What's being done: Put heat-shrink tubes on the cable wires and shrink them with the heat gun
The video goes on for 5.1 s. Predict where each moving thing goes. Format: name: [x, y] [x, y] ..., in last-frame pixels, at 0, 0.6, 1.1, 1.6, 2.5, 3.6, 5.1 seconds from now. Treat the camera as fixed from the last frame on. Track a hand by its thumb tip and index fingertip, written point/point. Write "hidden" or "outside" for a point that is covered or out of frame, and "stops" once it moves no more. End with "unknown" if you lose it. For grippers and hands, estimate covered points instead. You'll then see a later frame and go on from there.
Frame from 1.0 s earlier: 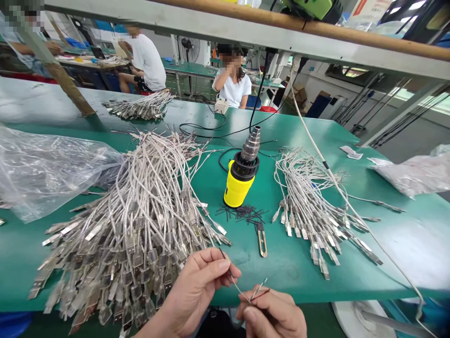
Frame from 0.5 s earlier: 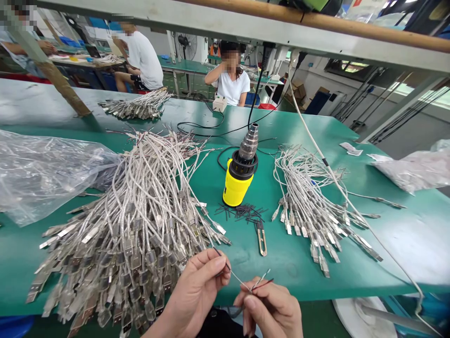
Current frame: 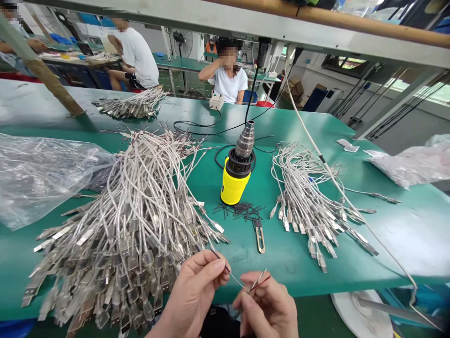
silver USB cable with stripped wires: [249, 291] [255, 285] [254, 284] [256, 284] [257, 281] [256, 284] [257, 286]
black heat-shrink tube: [219, 257] [221, 258] [222, 259] [223, 257] [224, 257] [220, 267] [221, 267]
left hand: [226, 258]/[224, 267] [230, 260]/[229, 270] [230, 260]/[230, 272] [232, 261]/[230, 269] [233, 262]/[232, 270] [234, 271]/[232, 276] [234, 271]/[233, 280]
right hand: [246, 293]/[241, 280] [246, 284]/[240, 280] [246, 282]/[238, 285] [248, 282]/[242, 276] [247, 276]/[243, 284] [244, 284]/[242, 292] [245, 282]/[244, 294]

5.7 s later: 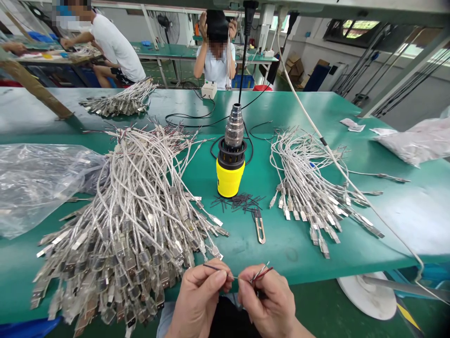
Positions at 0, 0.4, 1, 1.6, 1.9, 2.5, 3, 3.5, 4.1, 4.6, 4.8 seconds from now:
silver USB cable with stripped wires: [252, 282] [251, 282] [249, 281] [249, 281] [249, 281] [249, 280] [248, 280] [248, 279] [249, 275] [251, 267] [251, 265]
left hand: [228, 273]/[227, 286] [233, 273]/[231, 286] [233, 274]/[231, 283] [232, 272]/[230, 287] [233, 272]/[231, 288] [230, 271]/[228, 286] [230, 270]/[229, 290] [231, 268]/[229, 285] [229, 267]/[227, 284] [231, 268]/[231, 278] [232, 270]/[231, 268]
right hand: [245, 276]/[241, 288] [242, 276]/[239, 287] [240, 277]/[237, 287] [242, 275]/[239, 286] [242, 273]/[239, 284] [242, 274]/[239, 285] [240, 274]/[237, 286] [240, 273]/[237, 284] [237, 275]/[234, 282] [238, 264]/[242, 286] [237, 263]/[241, 284]

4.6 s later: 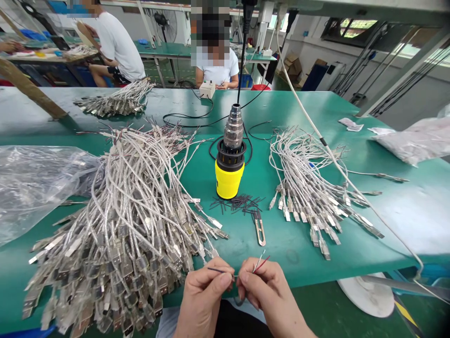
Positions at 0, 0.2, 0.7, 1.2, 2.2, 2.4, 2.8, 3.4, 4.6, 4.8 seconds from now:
left hand: [231, 274]/[232, 285] [232, 277]/[232, 275] [231, 278]/[234, 274] [231, 275]/[234, 285] [230, 273]/[233, 290] [230, 272]/[234, 288] [232, 272]/[237, 284] [233, 267]/[234, 287] [237, 271]/[240, 286] [237, 271]/[240, 290]
right hand: [238, 271]/[243, 293] [237, 269]/[242, 291] [237, 272]/[241, 289] [238, 279]/[242, 300] [238, 277]/[242, 299] [238, 275]/[242, 299] [236, 269]/[239, 296] [253, 274]/[243, 276] [247, 285]/[241, 277] [245, 286]/[238, 276]

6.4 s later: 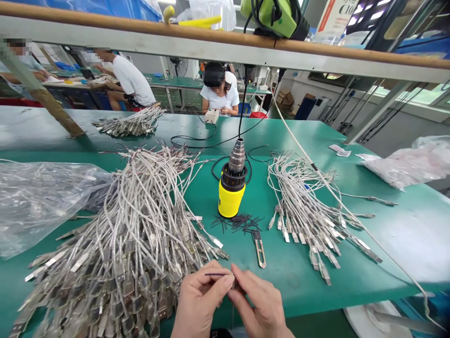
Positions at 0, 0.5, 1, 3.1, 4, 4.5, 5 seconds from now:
silver USB cable with stripped wires: [236, 286] [236, 283] [237, 293] [259, 271] [253, 276] [268, 265] [262, 270]
black heat-shrink tube: [218, 274] [220, 270] [219, 270] [237, 252] [232, 259] [247, 248] [239, 255]
left hand: [234, 276]/[235, 283] [227, 273]/[229, 279] [226, 273]/[225, 286] [237, 267]/[240, 257] [243, 263]/[244, 271] unknown
right hand: [230, 291]/[229, 266] [229, 291]/[230, 307] [228, 302]/[235, 316] [257, 277]/[251, 285] [247, 288]/[248, 297] [269, 272]/[264, 281] [261, 280]/[251, 280]

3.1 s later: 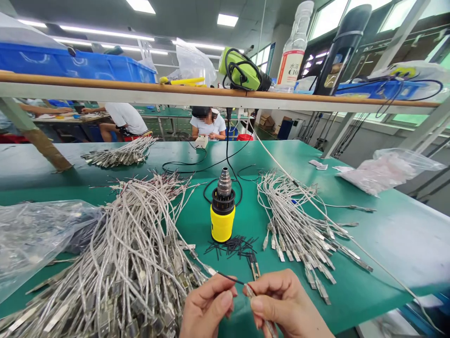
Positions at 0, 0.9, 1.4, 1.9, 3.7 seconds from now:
silver USB cable with stripped wires: [252, 296] [246, 302] [259, 287] [254, 293] [254, 294]
black heat-shrink tube: [231, 278] [226, 286] [239, 272] [232, 281] [233, 280]
left hand: [231, 294]/[234, 284] [236, 288]/[238, 297] unknown
right hand: [249, 301]/[246, 313] [240, 315]/[244, 327] [259, 294]/[257, 306] [254, 304]/[246, 307] [254, 301]/[247, 307]

